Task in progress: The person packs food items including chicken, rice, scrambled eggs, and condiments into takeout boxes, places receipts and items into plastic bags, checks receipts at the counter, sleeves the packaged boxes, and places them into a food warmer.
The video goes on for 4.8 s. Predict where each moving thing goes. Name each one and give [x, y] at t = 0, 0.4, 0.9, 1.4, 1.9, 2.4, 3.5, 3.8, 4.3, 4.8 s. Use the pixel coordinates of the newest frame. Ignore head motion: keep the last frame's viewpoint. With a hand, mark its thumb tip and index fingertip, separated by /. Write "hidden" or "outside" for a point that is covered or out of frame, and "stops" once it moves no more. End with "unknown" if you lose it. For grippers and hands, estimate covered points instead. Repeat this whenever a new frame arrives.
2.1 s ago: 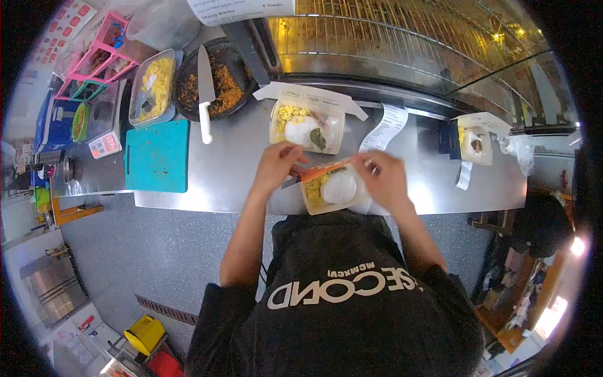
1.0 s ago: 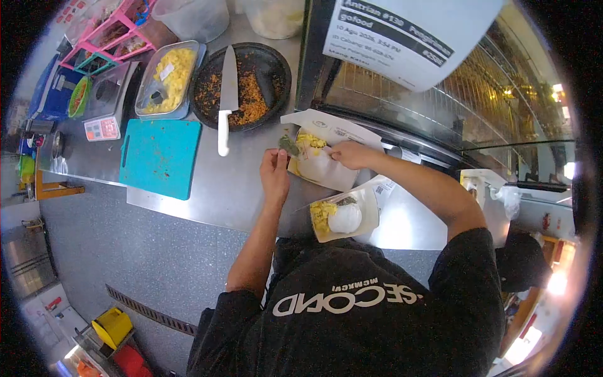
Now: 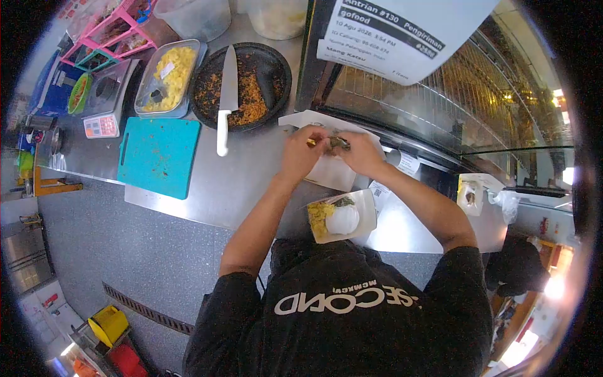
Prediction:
orange Mang Katsu takeout box: [341, 216] [341, 216] [341, 216] [339, 218] [328, 219] [325, 169] [339, 176] stops
orange Mang Katsu takeout box: [332, 160] [326, 157] [337, 172] [337, 172] [337, 172] [337, 172] [337, 172] [337, 172] hidden hidden
long printed receipt: [394, 177] [394, 177] [394, 177] [394, 177] [394, 177] [394, 177] [391, 205] [448, 202] [513, 172] [537, 151]
green sauce packet: [337, 143] [332, 151] [327, 159] [327, 159] [327, 159] hidden hidden hidden hidden hidden
left hand: [324, 140]/[323, 134] [291, 154]/[290, 149] [313, 178]/[314, 176] [318, 225]/[296, 211] [292, 219]/[295, 209] [289, 166]/[295, 160] [356, 234]/[347, 203] [414, 210]/[410, 195] [485, 191]/[517, 129] [491, 205]/[529, 140]
right hand: [335, 149]/[334, 140] [331, 144]/[330, 139] [357, 182]/[356, 162] [359, 219]/[370, 202] [386, 180]/[396, 163] [345, 182]/[356, 173] [393, 204]/[401, 194] [500, 216]/[516, 196] unknown

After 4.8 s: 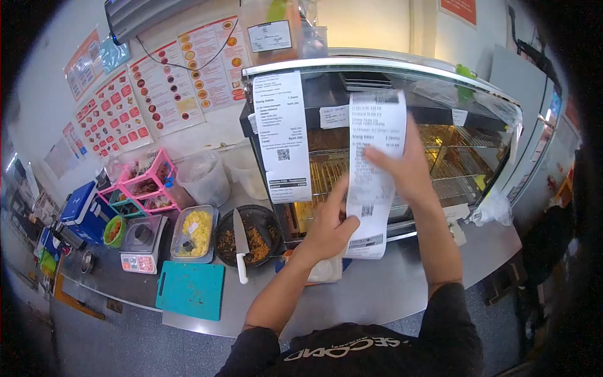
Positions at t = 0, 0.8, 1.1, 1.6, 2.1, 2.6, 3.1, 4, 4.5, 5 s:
long printed receipt: [373, 174] [338, 146] [334, 153] [331, 156] [330, 145] [332, 149] stops
left hand: [353, 216]/[355, 178] [341, 212]/[329, 201] [335, 234]/[322, 223] [325, 241]/[314, 232] [301, 244]/[294, 238] [306, 266]/[302, 258] [300, 263]/[291, 263] [303, 279]/[299, 280] [305, 266]/[307, 272] [302, 264]/[304, 269]
right hand: [370, 146]/[380, 113] [320, 82]/[328, 71] [321, 78]/[329, 67] [319, 81]/[327, 68] [312, 82]/[320, 63] [340, 262]/[345, 255] [334, 262]/[347, 254] [348, 265]/[348, 263] [349, 260]/[346, 263] [352, 256]/[351, 263]

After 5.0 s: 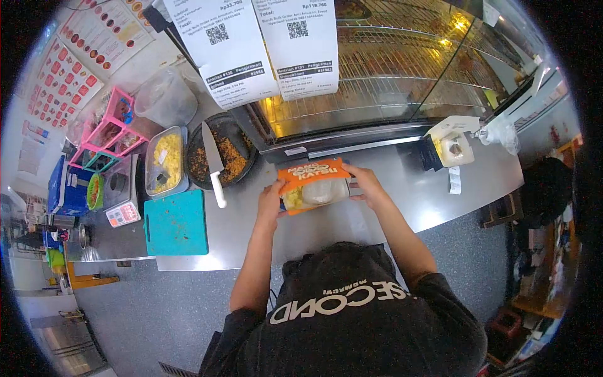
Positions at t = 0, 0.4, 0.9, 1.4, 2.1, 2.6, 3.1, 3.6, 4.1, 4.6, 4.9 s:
orange Mang Katsu takeout box: [314, 184] [315, 184] [315, 187] [265, 198] [295, 155] [291, 108] [294, 93] stops
orange Mang Katsu takeout box: hidden hidden hidden [336, 190] [336, 190] [336, 190] [313, 185] [315, 186] [323, 192] stops
sliding glass warmer door: [347, 64] [347, 64] [347, 64] [352, 69] [415, 62] [444, 64] stops
left hand: [282, 180]/[286, 184] [286, 186]/[289, 185] [292, 188]/[283, 182] [236, 215]/[242, 203] [265, 178]/[270, 164] [270, 118]/[281, 123] [293, 191]/[280, 179] [292, 181]/[292, 185] [292, 185]/[288, 192] [302, 194]/[289, 188] [292, 201]/[282, 190]
right hand: [344, 166]/[344, 172] [344, 169]/[341, 171] [344, 172]/[339, 170] [272, 132]/[283, 131] [343, 109]/[351, 115] [350, 131]/[353, 131] [326, 167]/[331, 161] [335, 168]/[335, 168] [340, 173]/[344, 177] [348, 179]/[344, 178] [369, 111]/[374, 114]

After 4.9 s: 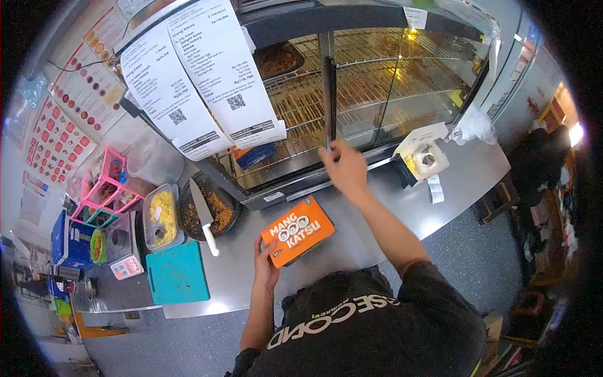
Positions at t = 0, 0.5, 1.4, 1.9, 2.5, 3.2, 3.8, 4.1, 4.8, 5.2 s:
orange Mang Katsu takeout box: [297, 232] [293, 158] [303, 118] stops
sliding glass warmer door: [398, 83] [413, 83] [378, 86] [321, 106] [327, 93] stops
dark red condiment packet: [429, 160] [429, 160] [429, 160] [429, 160] [429, 160] [429, 157] [430, 154] [423, 159] [425, 173] [425, 173]
left hand: [273, 243]/[265, 234] [288, 172]/[271, 183] [263, 169]/[254, 161] [264, 222]/[259, 219] [385, 183]/[382, 172] [414, 166]/[414, 158] [411, 141]/[405, 143] [411, 146]/[405, 149] [407, 147]/[401, 147] [409, 145]/[406, 141]
right hand: [325, 150]/[332, 151] [350, 130]/[358, 132] [313, 147]/[317, 149] [256, 182]/[255, 172] [441, 137]/[446, 125] [449, 154]/[445, 147] [432, 154]/[429, 150] [427, 157]/[422, 154] [426, 167]/[422, 160] [420, 155]/[416, 148]

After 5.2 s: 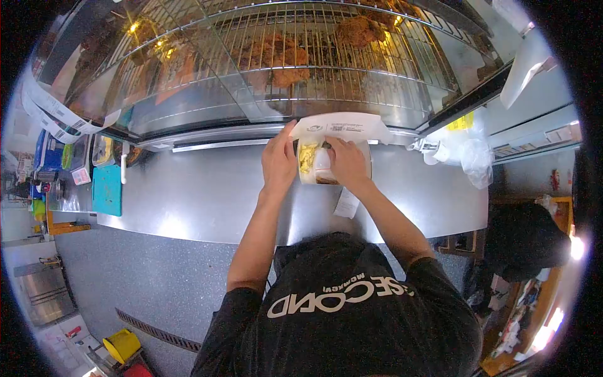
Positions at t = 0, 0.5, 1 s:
left hand: [293, 137]/[294, 130] [296, 160]/[299, 152] [312, 148]/[313, 147]
right hand: [330, 153]/[329, 141] [365, 156]/[369, 145] [368, 151]/[368, 153]

